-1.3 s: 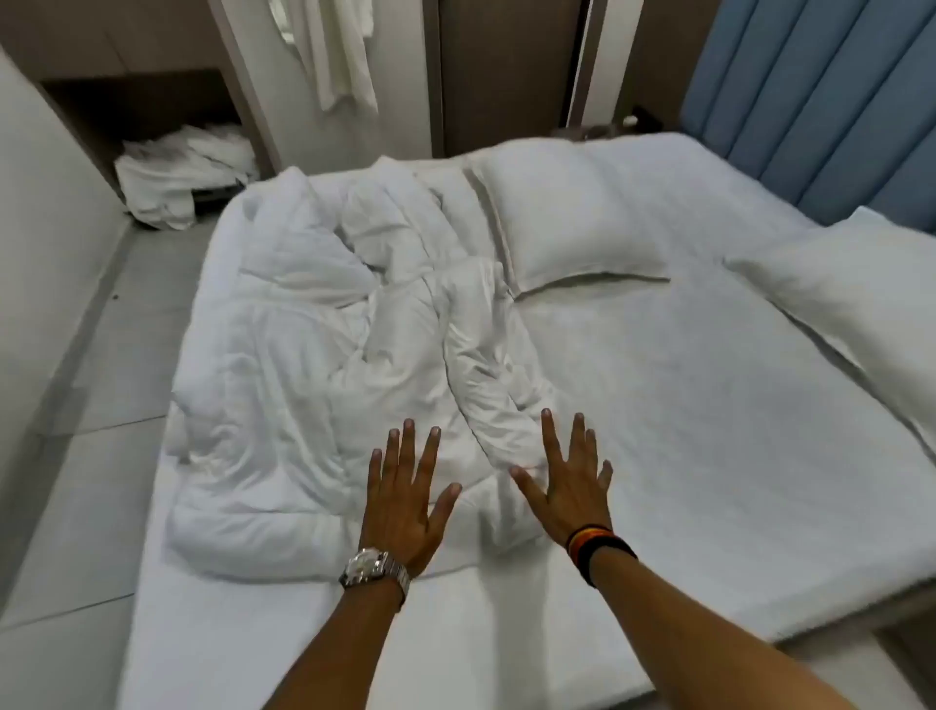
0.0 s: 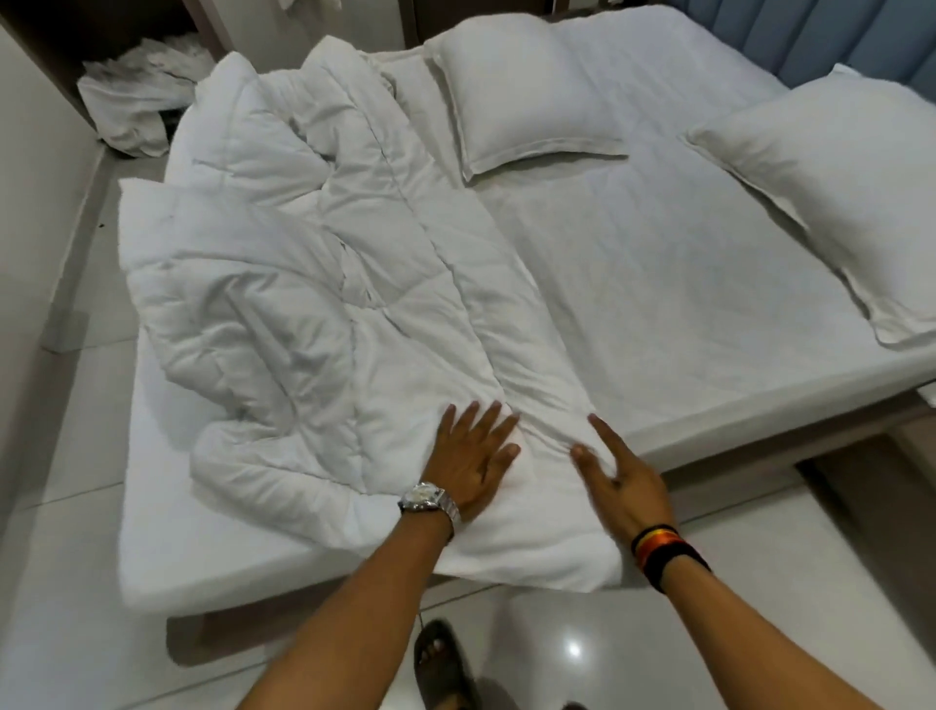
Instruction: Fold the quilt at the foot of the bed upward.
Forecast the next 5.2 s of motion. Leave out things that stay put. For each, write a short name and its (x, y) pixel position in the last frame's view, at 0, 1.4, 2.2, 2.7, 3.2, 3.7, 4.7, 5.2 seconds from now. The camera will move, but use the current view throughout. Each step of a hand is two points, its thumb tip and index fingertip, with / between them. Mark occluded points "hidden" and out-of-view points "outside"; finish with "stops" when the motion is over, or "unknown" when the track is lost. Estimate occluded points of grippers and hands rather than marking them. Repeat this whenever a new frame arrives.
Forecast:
white quilt: (373, 322) (327, 389) (266, 345) (245, 304) (263, 242) (222, 208) (187, 62) (192, 68)
left hand: (511, 446)/(513, 416) (94, 646)/(89, 634) (87, 367)/(99, 393) (19, 253)/(39, 271) (206, 198)/(199, 222) (116, 140)/(128, 170) outside outside/(175, 24)
right hand: (578, 448)/(595, 414) (272, 559)/(290, 497) (191, 415)/(230, 379) (144, 294)/(186, 264) (211, 279)/(257, 266) (160, 222)/(205, 217) (176, 35)/(212, 24) (184, 40)/(220, 43)

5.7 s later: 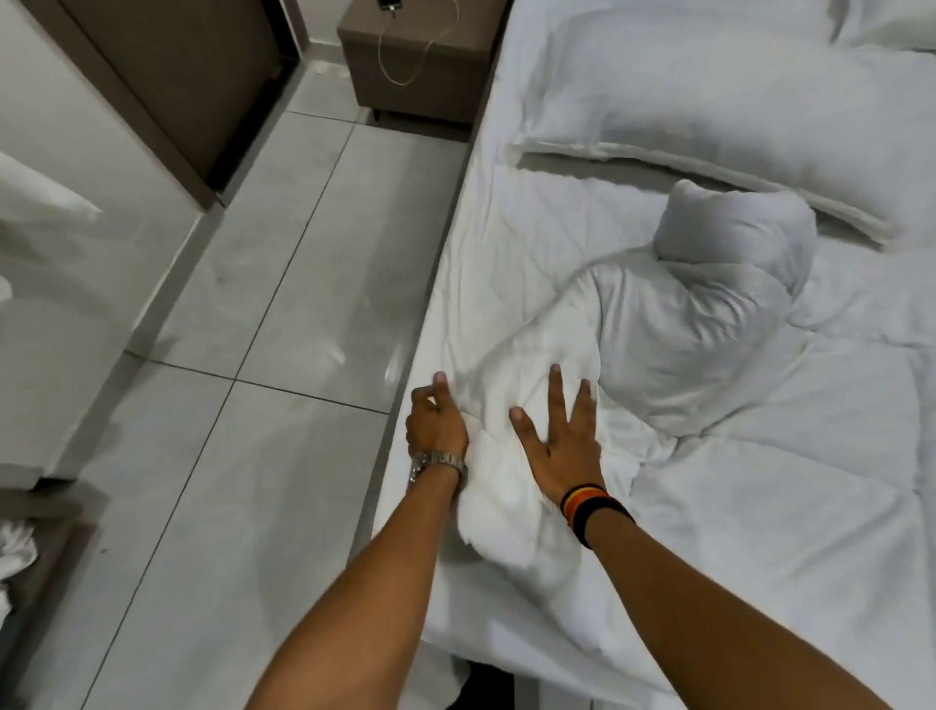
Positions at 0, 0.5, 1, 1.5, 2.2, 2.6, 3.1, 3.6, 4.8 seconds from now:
white quilt: (717, 468) (643, 451) (584, 345) (642, 303) (569, 292) (557, 255) (553, 322) (546, 390) (545, 345)
left hand: (438, 373)/(444, 397) (315, 474)/(285, 442) (476, 203)/(461, 165) (547, 225)/(580, 191) (416, 205)/(481, 169) (428, 161)/(445, 157) (395, 322)/(447, 312) (363, 448)/(421, 441) (426, 208)/(428, 184)
right hand: (517, 408)/(560, 366) (443, 472)/(479, 428) (478, 259)/(532, 250) (490, 260)/(542, 265) (387, 253)/(441, 285) (389, 228)/(436, 259) (345, 447)/(346, 531) (299, 525)/(296, 562) (356, 386)/(353, 442)

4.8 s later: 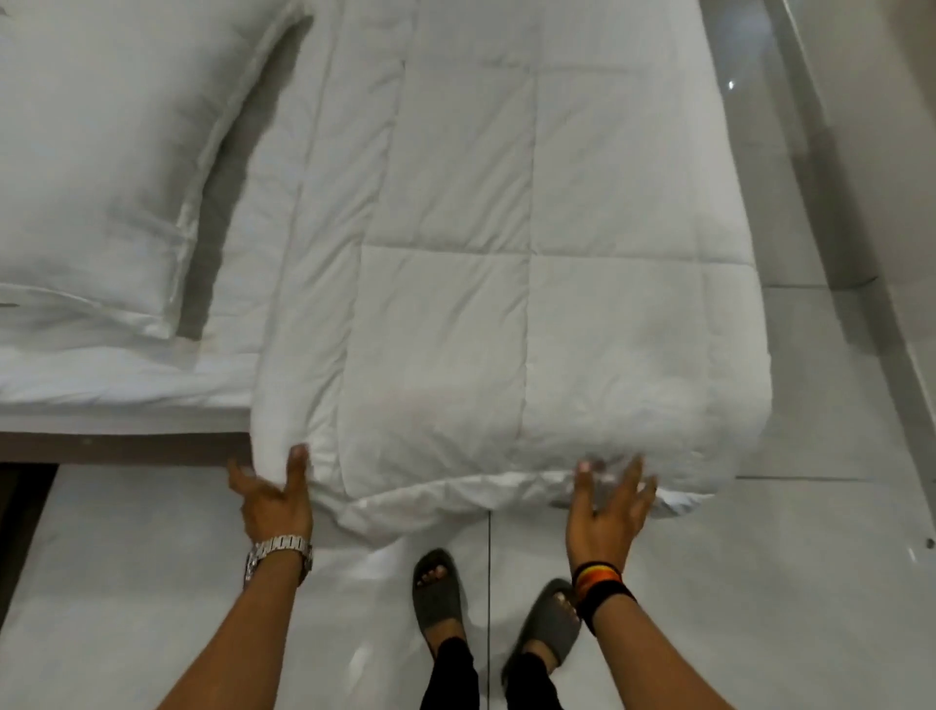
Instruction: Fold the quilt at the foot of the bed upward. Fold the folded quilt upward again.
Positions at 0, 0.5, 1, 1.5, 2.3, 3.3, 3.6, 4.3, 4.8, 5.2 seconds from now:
white quilt: (512, 249) (512, 309) (512, 356) (555, 328) (533, 31) (540, 137) (562, 271) outside (513, 44) (524, 52)

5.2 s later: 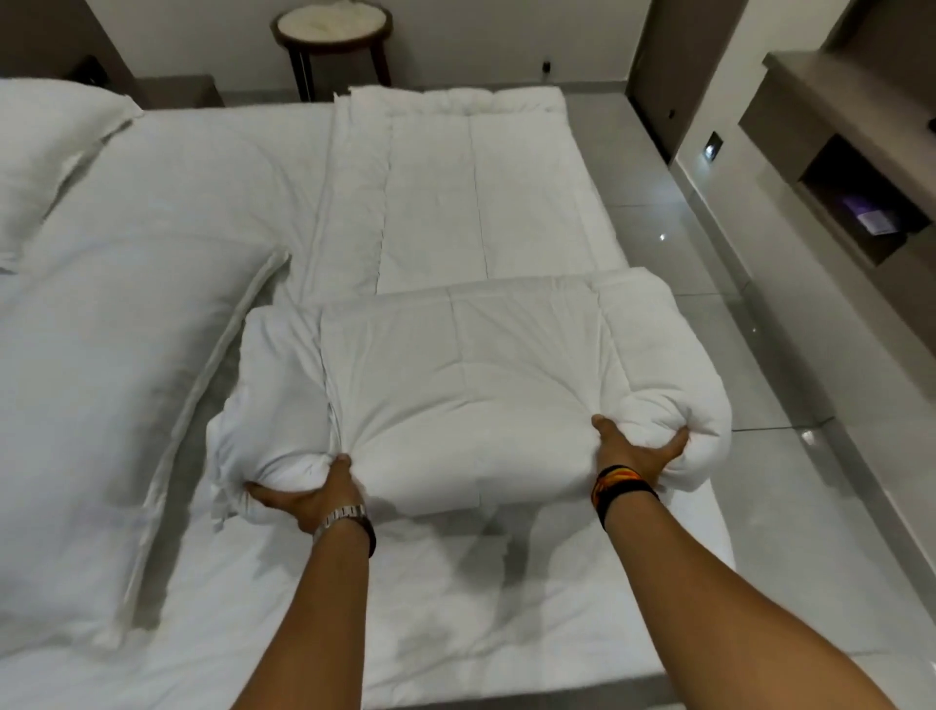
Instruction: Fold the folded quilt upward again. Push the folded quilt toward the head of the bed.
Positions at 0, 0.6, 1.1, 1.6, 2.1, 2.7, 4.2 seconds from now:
white quilt: (468, 337) outside (488, 375) (465, 328) (475, 347) outside (489, 361)
left hand: (351, 455)/(253, 488) outside (377, 499)/(349, 450) (355, 416)/(274, 467) (359, 430)/(268, 465) outside (442, 336)/(411, 319)
right hand: (592, 414)/(679, 430) outside (598, 500)/(650, 466) (575, 371)/(662, 433) (570, 409)/(665, 433) outside (525, 321)/(548, 280)

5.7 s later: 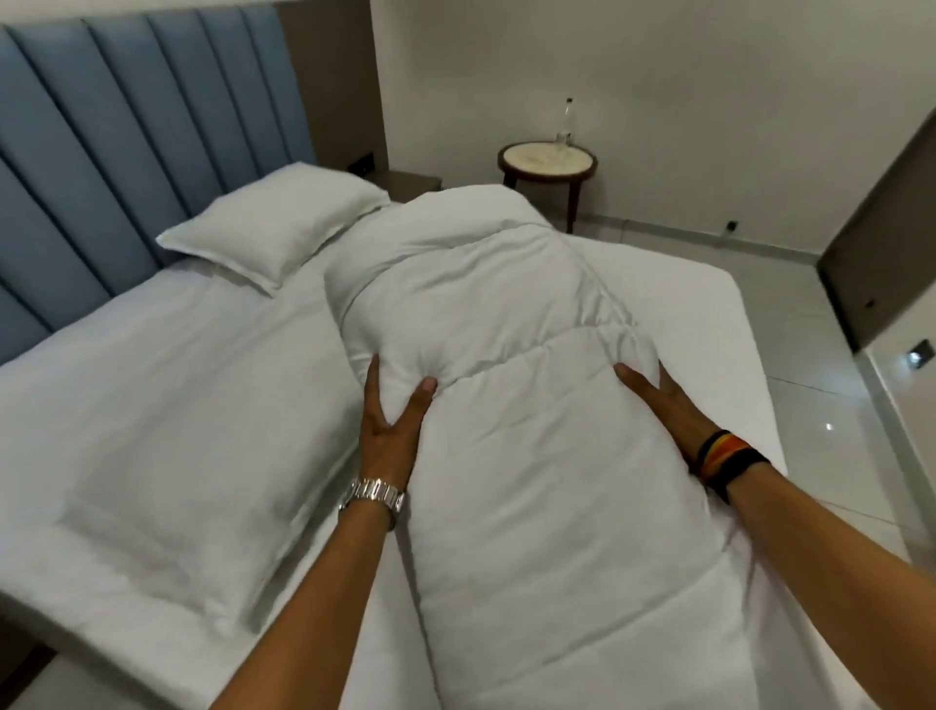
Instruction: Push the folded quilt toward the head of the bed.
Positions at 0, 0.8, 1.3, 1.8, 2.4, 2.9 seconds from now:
white quilt: (541, 454) (48, 322) (13, 260) (39, 309) (46, 308) (46, 308)
white pillow: (227, 454) (227, 454) (227, 454) (227, 454) (200, 391) (123, 337)
left hand: (433, 379)/(379, 350) (38, 213)/(60, 190) (18, 186)/(42, 181) (43, 327)/(47, 310) (172, 376)/(193, 365) (166, 279)/(179, 276)
right hand: (618, 360)/(623, 337) (129, 271)/(228, 273) (77, 252)/(155, 270) (96, 302)/(126, 286) (251, 387)/(305, 386) (239, 340)/(300, 350)

